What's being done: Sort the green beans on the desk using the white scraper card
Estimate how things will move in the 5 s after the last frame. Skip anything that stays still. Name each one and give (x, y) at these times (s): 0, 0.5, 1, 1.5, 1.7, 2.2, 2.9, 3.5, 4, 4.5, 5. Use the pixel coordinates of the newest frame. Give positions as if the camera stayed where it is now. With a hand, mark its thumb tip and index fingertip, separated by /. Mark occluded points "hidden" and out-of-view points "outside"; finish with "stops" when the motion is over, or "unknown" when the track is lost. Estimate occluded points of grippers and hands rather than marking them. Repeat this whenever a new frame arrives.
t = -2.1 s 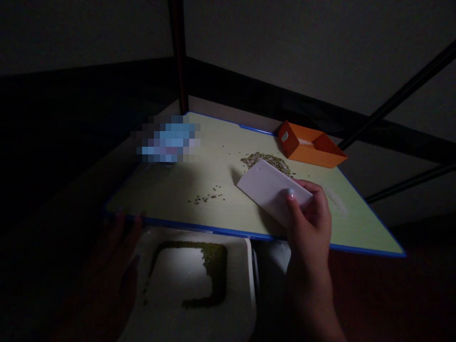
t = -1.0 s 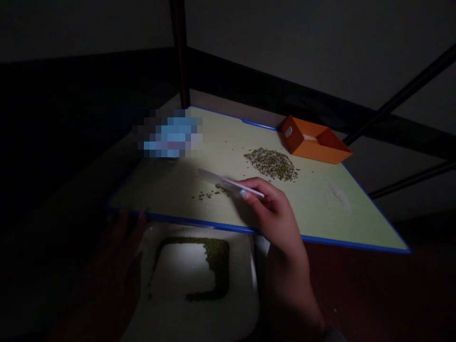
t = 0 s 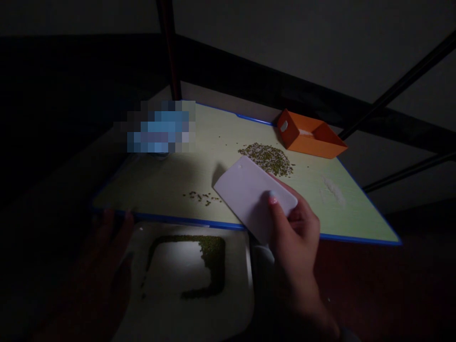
white scraper card: (254, 198) (258, 199) (264, 196) (260, 197) (256, 195) (252, 195) (247, 195) (245, 197) (241, 200) (278, 190) (253, 200)
right hand: (268, 194)/(268, 183) (271, 198)/(270, 189) (282, 193)/(286, 194) (279, 193)/(282, 193) (274, 191)/(275, 195) (268, 189)/(270, 193) (263, 191)/(265, 194) (260, 193)/(263, 197) (256, 197)/(261, 200) (296, 190)/(300, 185) (269, 196)/(270, 192)

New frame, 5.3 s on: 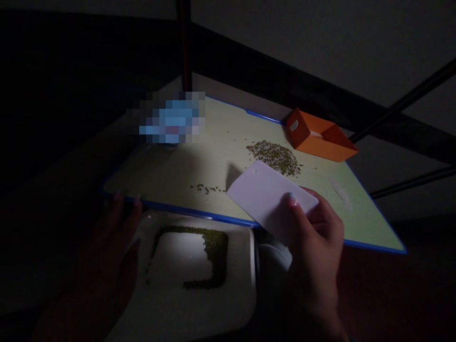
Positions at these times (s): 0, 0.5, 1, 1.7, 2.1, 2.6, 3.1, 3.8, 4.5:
white scraper card: (271, 199) (269, 199) (266, 190) (262, 197) (261, 196) (252, 206) (261, 200) (259, 197) (250, 202)
right hand: (287, 194)/(288, 192) (287, 194)/(289, 195) (282, 187)/(282, 186) (281, 194)/(279, 192) (280, 192)/(277, 189) (272, 200)/(272, 199) (279, 197)/(280, 195) (277, 194)/(278, 194) (270, 195)/(270, 194)

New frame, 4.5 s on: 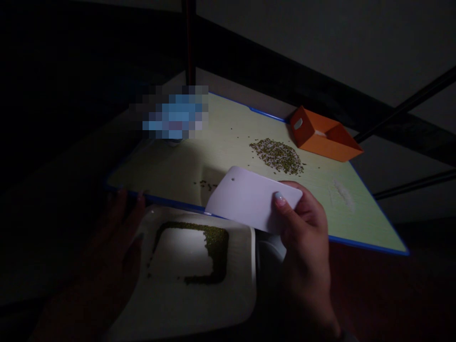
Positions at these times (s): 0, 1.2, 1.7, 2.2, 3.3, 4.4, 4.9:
white scraper card: (253, 199) (220, 229) (260, 210) (249, 213) (250, 198) (282, 195) (262, 201)
right hand: (274, 193)/(274, 192) (252, 262)/(224, 234) (273, 237)/(260, 205) (261, 235)/(246, 213) (262, 208)/(259, 206) (298, 200)/(301, 197) (278, 203)/(278, 203)

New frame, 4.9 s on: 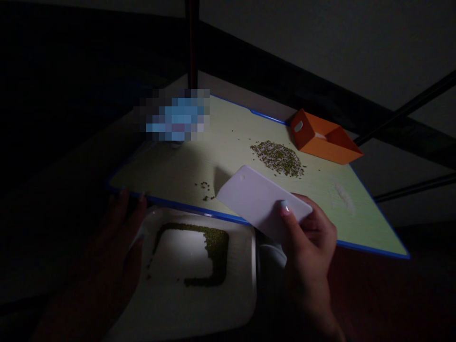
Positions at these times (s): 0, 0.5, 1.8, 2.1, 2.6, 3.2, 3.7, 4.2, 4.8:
white scraper card: (263, 202) (297, 193) (274, 197) (270, 198) (257, 185) (254, 190) (257, 195) (260, 197) (257, 193)
right hand: (279, 205)/(279, 204) (312, 198)/(319, 198) (290, 196)/(292, 195) (289, 197)/(291, 196) (273, 185)/(273, 186) (271, 187)/(271, 191) (276, 192)/(275, 196) (278, 196)/(280, 199) (275, 190)/(275, 192)

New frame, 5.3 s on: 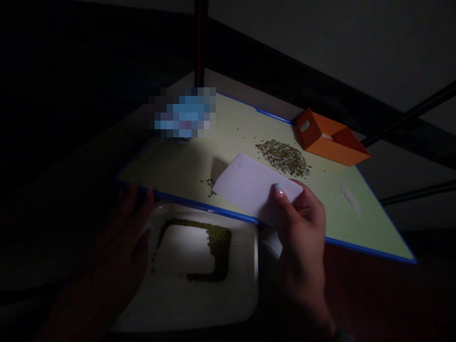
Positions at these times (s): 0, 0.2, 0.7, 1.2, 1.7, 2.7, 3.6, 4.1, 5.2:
white scraper card: (256, 189) (255, 188) (251, 190) (257, 193) (234, 227) (261, 193) (225, 176) (216, 198) (237, 188)
right hand: (273, 186)/(272, 189) (273, 187)/(273, 189) (270, 188)/(269, 193) (277, 191)/(279, 192) (256, 253)/(233, 226) (268, 219)/(259, 190) (243, 196)/(220, 179) (248, 215)/(217, 206) (248, 200)/(238, 196)

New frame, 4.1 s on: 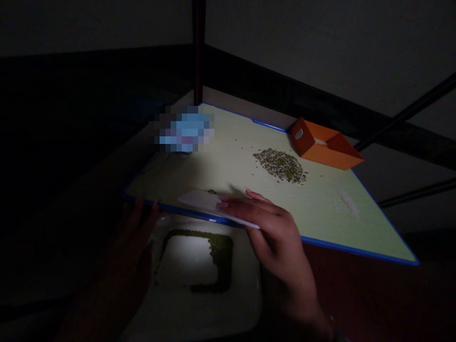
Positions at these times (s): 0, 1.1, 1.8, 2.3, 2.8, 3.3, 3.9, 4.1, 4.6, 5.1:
white scraper card: (217, 208) (236, 198) (257, 208) (257, 203) (254, 197) (253, 205) (255, 202) stops
small cluster of green beans: (212, 192) (205, 198) stops
right hand: (247, 223)/(218, 216) (247, 209)/(237, 205) (269, 212)/(266, 212) (270, 207)/(267, 207) (268, 202)/(265, 204) (268, 209)/(267, 213) (268, 208)/(267, 210) (266, 206)/(264, 209) (265, 206)/(263, 209) (265, 202)/(264, 202)

